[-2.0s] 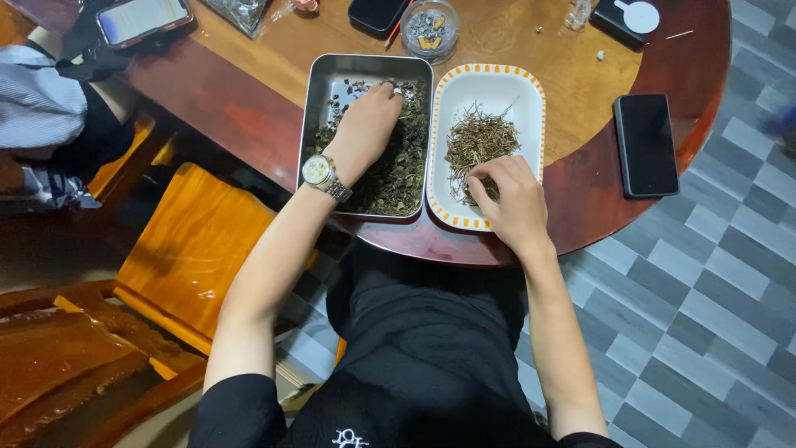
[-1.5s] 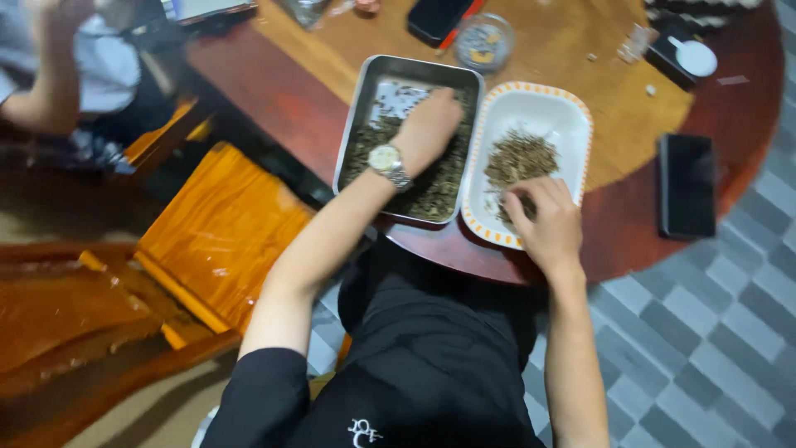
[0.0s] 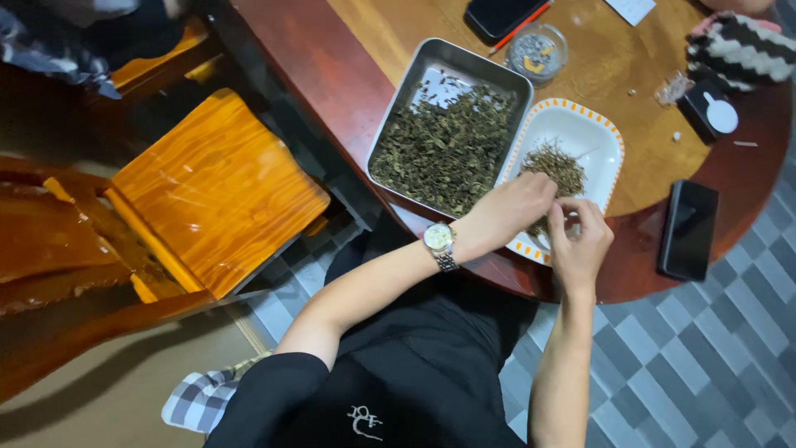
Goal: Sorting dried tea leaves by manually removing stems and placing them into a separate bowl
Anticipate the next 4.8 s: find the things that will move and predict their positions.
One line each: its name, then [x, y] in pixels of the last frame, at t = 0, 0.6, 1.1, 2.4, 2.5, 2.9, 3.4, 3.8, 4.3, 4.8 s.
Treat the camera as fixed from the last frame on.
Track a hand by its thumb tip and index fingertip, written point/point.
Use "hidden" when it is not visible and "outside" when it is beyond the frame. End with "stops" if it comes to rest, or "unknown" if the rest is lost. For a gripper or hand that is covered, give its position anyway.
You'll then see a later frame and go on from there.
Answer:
left hand: [539, 199]/[542, 200] [475, 171]/[470, 174] [445, 175]/[455, 114] [468, 109]/[480, 111] [464, 110]/[479, 113] [520, 148]/[513, 141] [566, 192]/[538, 203] [443, 140]/[439, 123] [442, 131]/[462, 120] [402, 119]/[410, 117]
right hand: [555, 202]/[553, 207] [557, 205]/[560, 203] [558, 205]/[554, 208] [557, 205]/[555, 209] [557, 204]/[555, 209] [554, 206]/[552, 207] [552, 204]/[552, 210] [537, 207]/[551, 207] [545, 208]/[548, 213] [537, 210]/[544, 210]

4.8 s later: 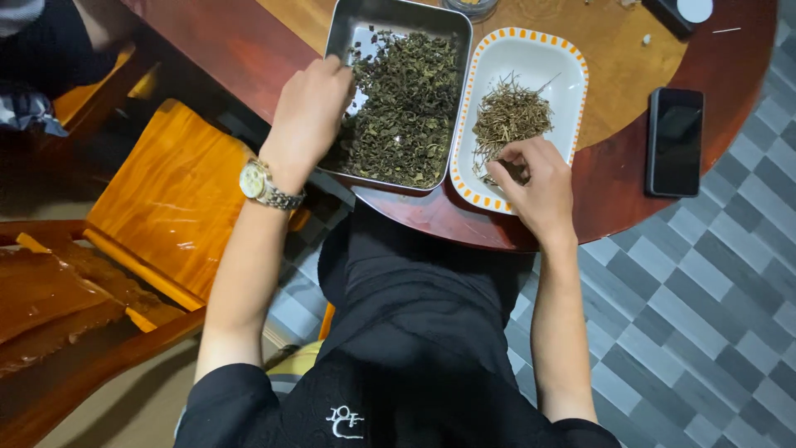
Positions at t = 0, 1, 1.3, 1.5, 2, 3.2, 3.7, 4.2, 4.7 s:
left hand: [331, 96]/[339, 92] [391, 98]/[394, 69] [378, 167]/[369, 151] [380, 169]/[372, 158] [349, 129]/[348, 129] [351, 143]/[346, 138] [374, 123]/[374, 118] [374, 123]/[365, 120] [370, 120]/[369, 115]

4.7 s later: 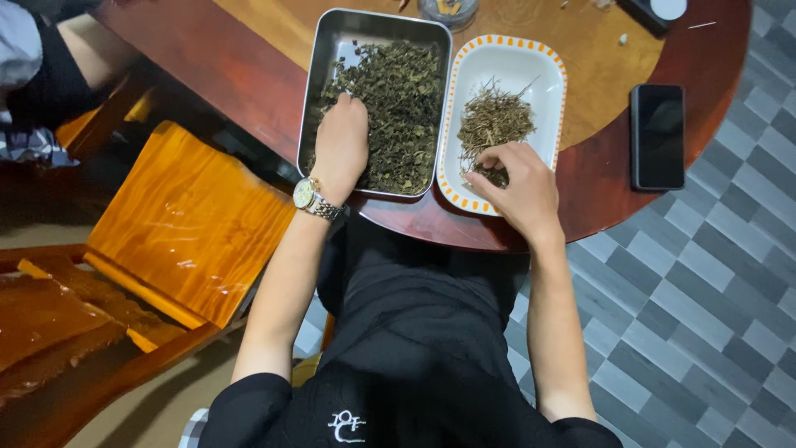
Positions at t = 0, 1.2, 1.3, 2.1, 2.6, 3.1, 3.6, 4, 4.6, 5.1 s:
left hand: [357, 129]/[356, 124] [349, 119]/[346, 119] [348, 114]/[346, 118] [358, 140]/[354, 129] [404, 139]/[399, 142] [485, 157]/[475, 157] [394, 149]/[385, 156] [369, 174]/[360, 174] [369, 151]/[361, 152] [361, 150]/[350, 152]
right hand: [469, 173]/[481, 162] [469, 172]/[481, 162] [469, 171]/[482, 162] [467, 172]/[483, 163] [467, 176]/[480, 162] [478, 164]/[483, 159] [483, 158]/[485, 166] [477, 165]/[488, 171] [475, 166]/[484, 166] [423, 160]/[428, 129]

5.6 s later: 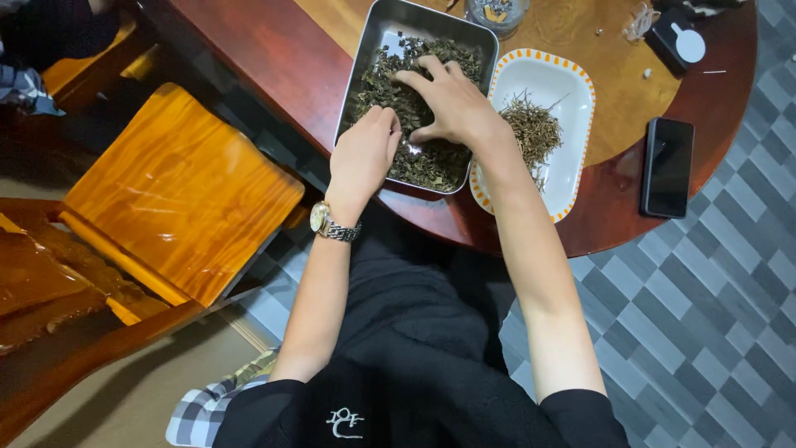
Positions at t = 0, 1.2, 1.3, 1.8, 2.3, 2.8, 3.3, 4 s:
left hand: [398, 134]/[393, 132] [383, 132]/[384, 120] [382, 131]/[384, 121] [380, 129]/[383, 120] [397, 125]/[397, 109] [395, 124]/[392, 120] [396, 121]/[393, 119] [408, 130]/[405, 119]
right hand: [415, 142]/[395, 77] [405, 144]/[387, 96] [409, 135]/[391, 96] [429, 69]/[423, 39] [443, 84]/[440, 86] [413, 101]/[418, 100] [460, 87]/[469, 96] [454, 136]/[455, 121]

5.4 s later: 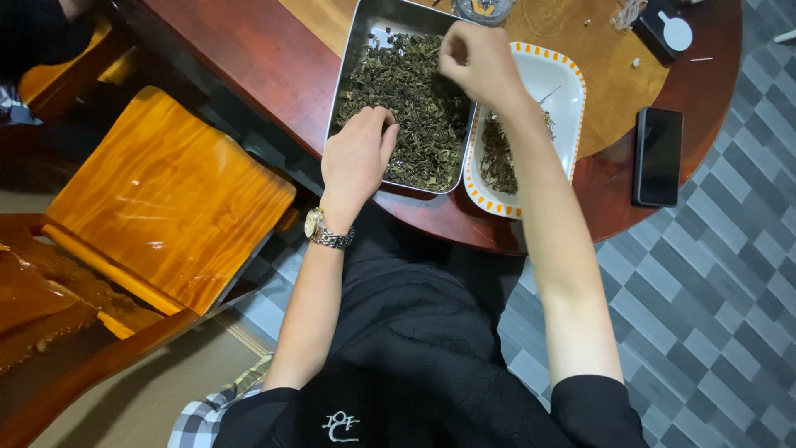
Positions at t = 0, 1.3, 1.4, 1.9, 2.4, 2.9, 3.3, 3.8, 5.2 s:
thin dried tea stem: hidden hidden hidden hidden hidden hidden hidden [472, 119] [516, 152]
left hand: [396, 126]/[388, 130] [383, 128]/[384, 116] [384, 129]/[384, 117] [384, 128]/[385, 121] [384, 130]/[385, 124] [387, 129]/[385, 124] [389, 130]/[386, 124] [387, 130]/[388, 122] [407, 133]/[413, 125]
right hand: [448, 60]/[443, 61] [415, 106]/[403, 84] [411, 88]/[409, 63] [414, 136]/[411, 119] [420, 110]/[422, 111] [425, 134]/[432, 123] [429, 121]/[430, 126] [469, 125]/[474, 117] [513, 154]/[518, 154]

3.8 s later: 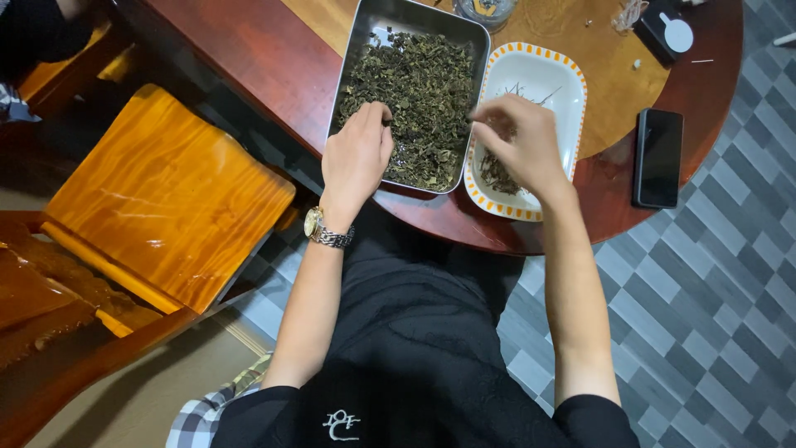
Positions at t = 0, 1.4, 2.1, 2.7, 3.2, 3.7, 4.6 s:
thin dried tea stem: [471, 119] [515, 153] [516, 156] hidden hidden hidden hidden
left hand: [387, 130]/[388, 121] [407, 133]/[412, 125] [411, 126]/[410, 125] [494, 157]/[503, 159] [499, 159]/[515, 159] [436, 142]/[437, 142] [416, 125]/[415, 107]
right hand: [469, 125]/[473, 118] [513, 155]/[517, 155] [514, 158]/[519, 158] [516, 157]/[517, 159] [522, 158]/[525, 153] [521, 153]/[524, 152] [520, 158]/[518, 158]

